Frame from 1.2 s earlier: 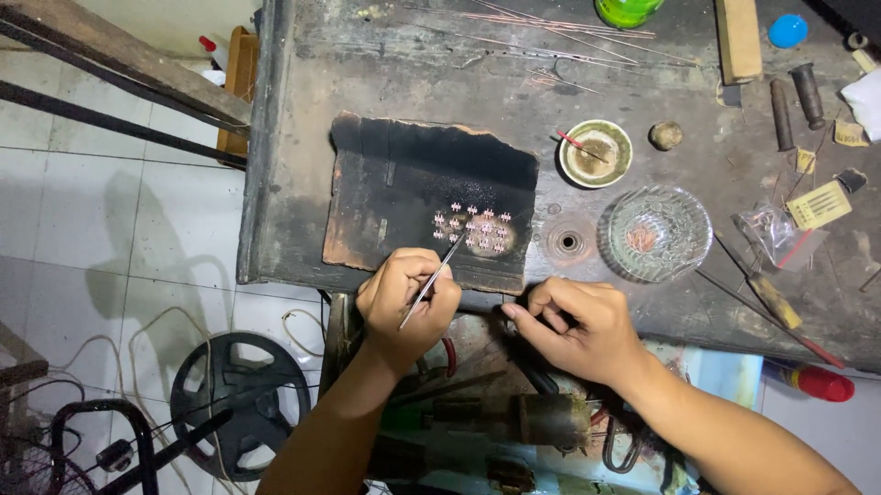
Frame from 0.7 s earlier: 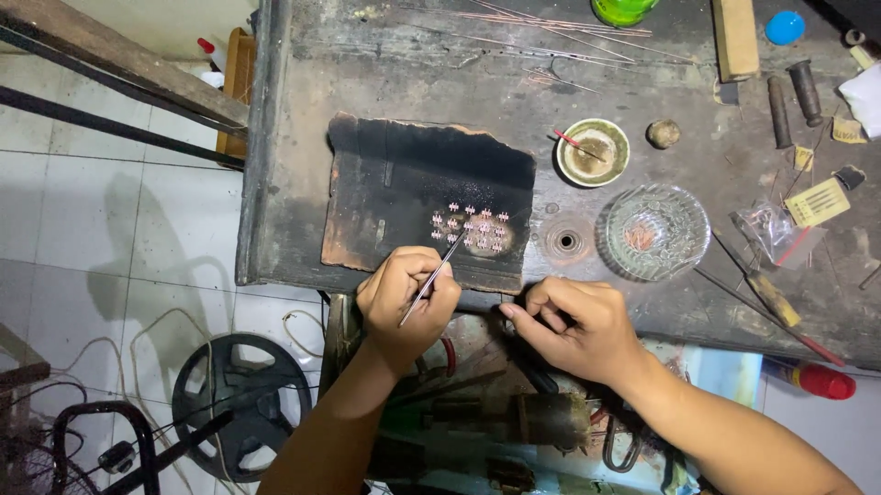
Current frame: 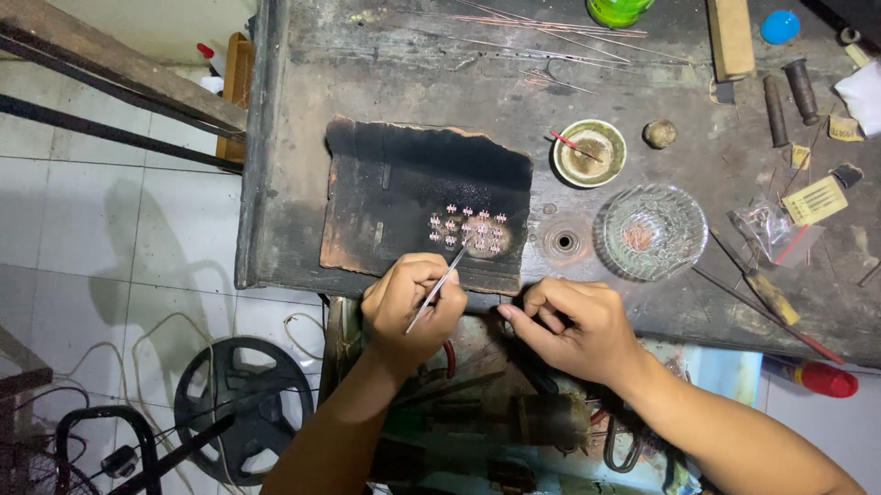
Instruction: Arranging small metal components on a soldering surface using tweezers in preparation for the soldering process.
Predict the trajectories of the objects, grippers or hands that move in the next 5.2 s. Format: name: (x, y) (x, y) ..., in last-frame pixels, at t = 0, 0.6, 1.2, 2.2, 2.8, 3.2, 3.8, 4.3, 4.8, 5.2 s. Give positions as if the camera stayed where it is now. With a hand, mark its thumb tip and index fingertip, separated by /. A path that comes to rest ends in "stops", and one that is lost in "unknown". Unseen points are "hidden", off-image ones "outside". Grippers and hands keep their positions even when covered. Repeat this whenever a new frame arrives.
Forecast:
metal tweezers: (436, 287) (446, 284) (446, 283) (452, 291) (465, 284) (468, 271) stops
left hand: (445, 266)/(446, 286) (454, 267)/(455, 282) (456, 268)/(455, 282) (465, 270)/(463, 284) (473, 268)/(473, 280) (476, 257)/(476, 267) stops

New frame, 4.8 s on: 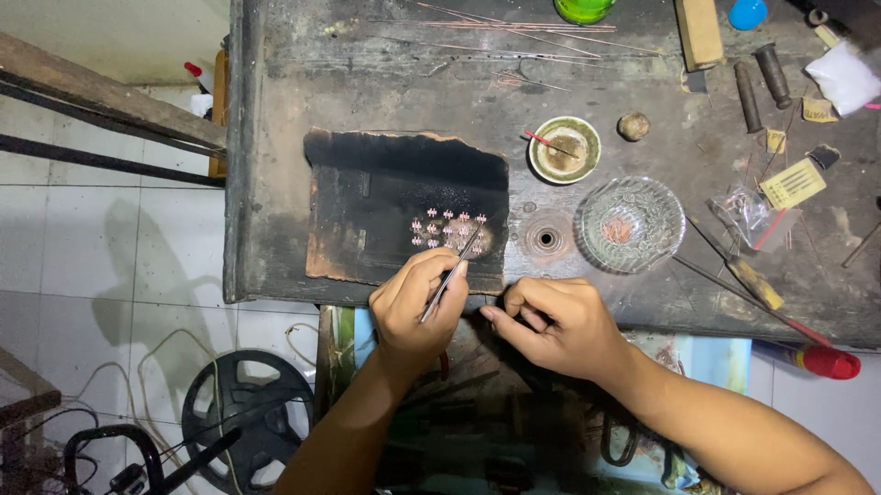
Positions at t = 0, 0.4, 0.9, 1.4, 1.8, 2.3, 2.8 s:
metal tweezers: (452, 274) (450, 273) (438, 274) (438, 273) (437, 273) (419, 277) (417, 274)
left hand: (460, 259)/(461, 266) (456, 260)/(457, 268) (442, 260)/(444, 272) (441, 260)/(443, 272) (441, 259)/(442, 271) (425, 261)/(426, 271) (421, 261)/(420, 263)

